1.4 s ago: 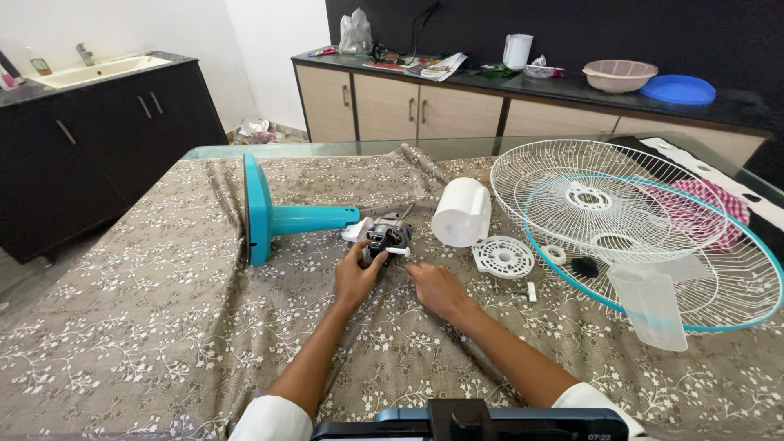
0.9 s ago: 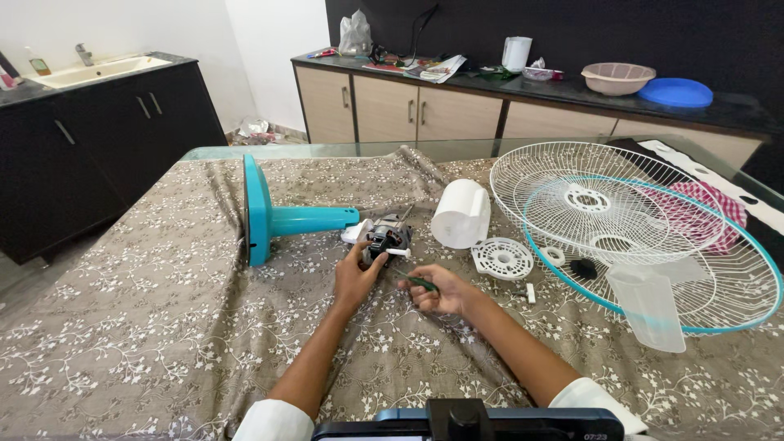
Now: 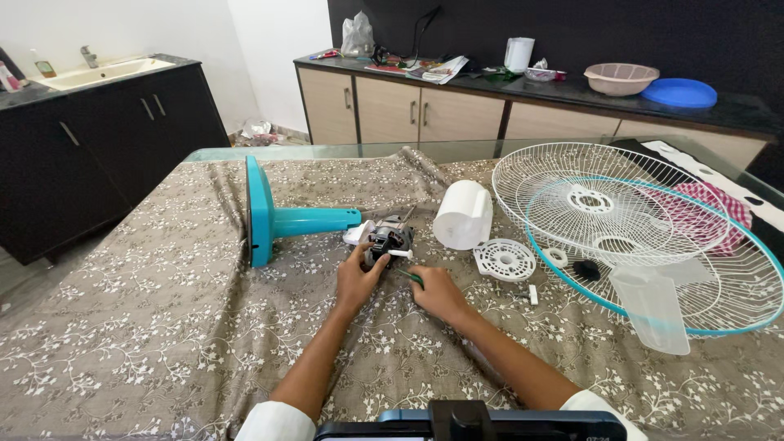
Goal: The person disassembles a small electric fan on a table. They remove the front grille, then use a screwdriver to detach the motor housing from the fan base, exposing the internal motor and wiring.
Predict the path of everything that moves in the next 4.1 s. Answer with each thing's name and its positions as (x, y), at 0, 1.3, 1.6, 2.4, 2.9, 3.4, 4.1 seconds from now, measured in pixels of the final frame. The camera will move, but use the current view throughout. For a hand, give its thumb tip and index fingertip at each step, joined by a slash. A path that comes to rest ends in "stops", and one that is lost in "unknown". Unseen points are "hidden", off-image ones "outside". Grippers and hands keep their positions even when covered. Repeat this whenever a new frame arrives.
right hand: (415, 284)/(408, 276) (407, 272)/(409, 268) (414, 276)/(410, 278) (413, 270)/(407, 273) (410, 279)/(404, 271) (409, 268)/(410, 267) (411, 281)/(412, 274)

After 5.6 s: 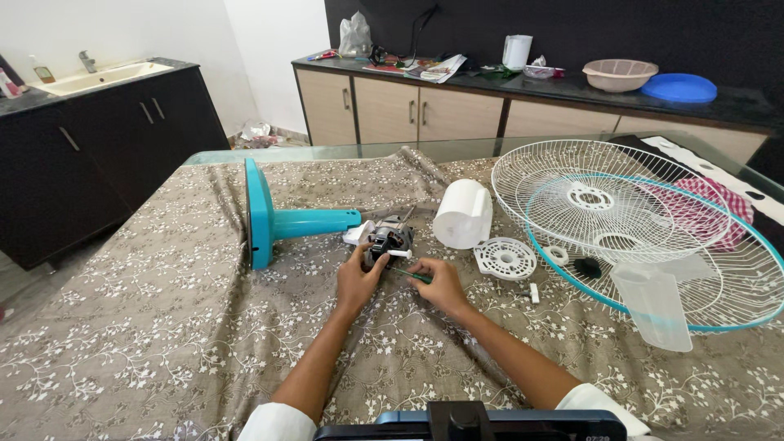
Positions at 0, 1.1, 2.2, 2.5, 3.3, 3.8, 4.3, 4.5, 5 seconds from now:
right hand: (410, 281)/(411, 273) (420, 270)/(415, 269) (415, 275)/(412, 271) (412, 273)/(410, 268) (419, 278)/(415, 274) (419, 281)/(406, 269) (422, 266)/(411, 281) (415, 275)/(408, 283) (418, 281)/(404, 267)

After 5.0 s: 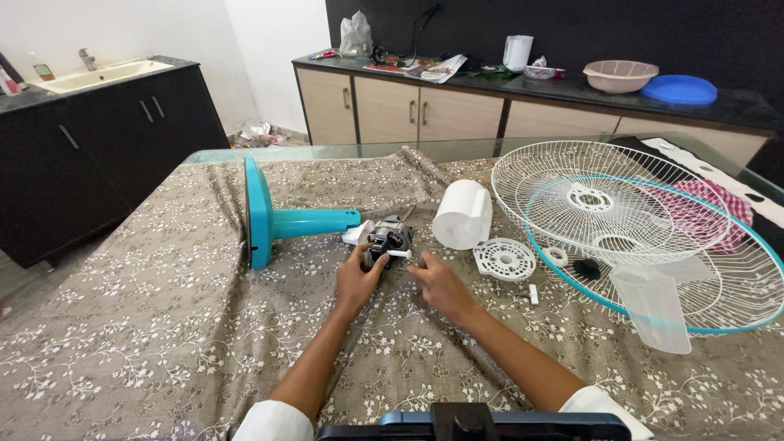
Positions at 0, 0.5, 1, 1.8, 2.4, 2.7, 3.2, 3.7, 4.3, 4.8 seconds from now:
right hand: (418, 280)/(404, 267) (409, 279)/(410, 277) (408, 275)/(411, 274) (413, 269)/(415, 282) (409, 279)/(408, 273) (410, 276)/(415, 278) (413, 281)/(412, 278) (410, 272)/(417, 272) (412, 277)/(413, 271) (407, 270)/(412, 264)

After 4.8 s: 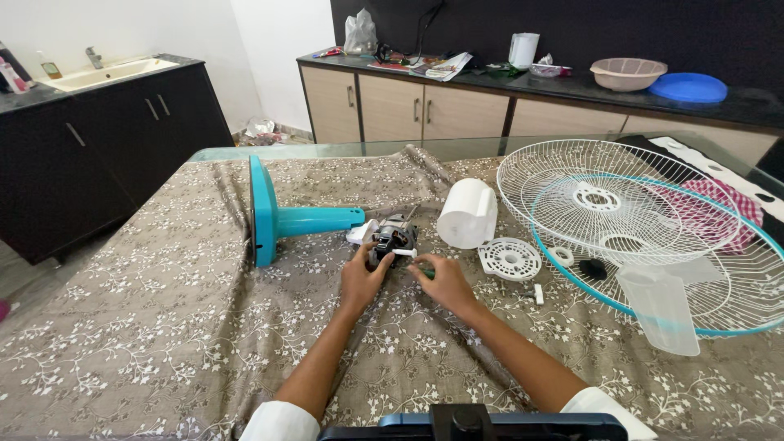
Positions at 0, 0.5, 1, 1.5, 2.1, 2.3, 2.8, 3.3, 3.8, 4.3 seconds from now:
right hand: (409, 268)/(414, 262) (411, 272)/(415, 264) (418, 268)/(423, 284) (416, 273)/(413, 267) (413, 268)/(419, 274) (410, 275)/(413, 273) (408, 275)/(412, 265) (413, 270)/(413, 267) (414, 274)/(405, 265) (416, 272)/(417, 277)

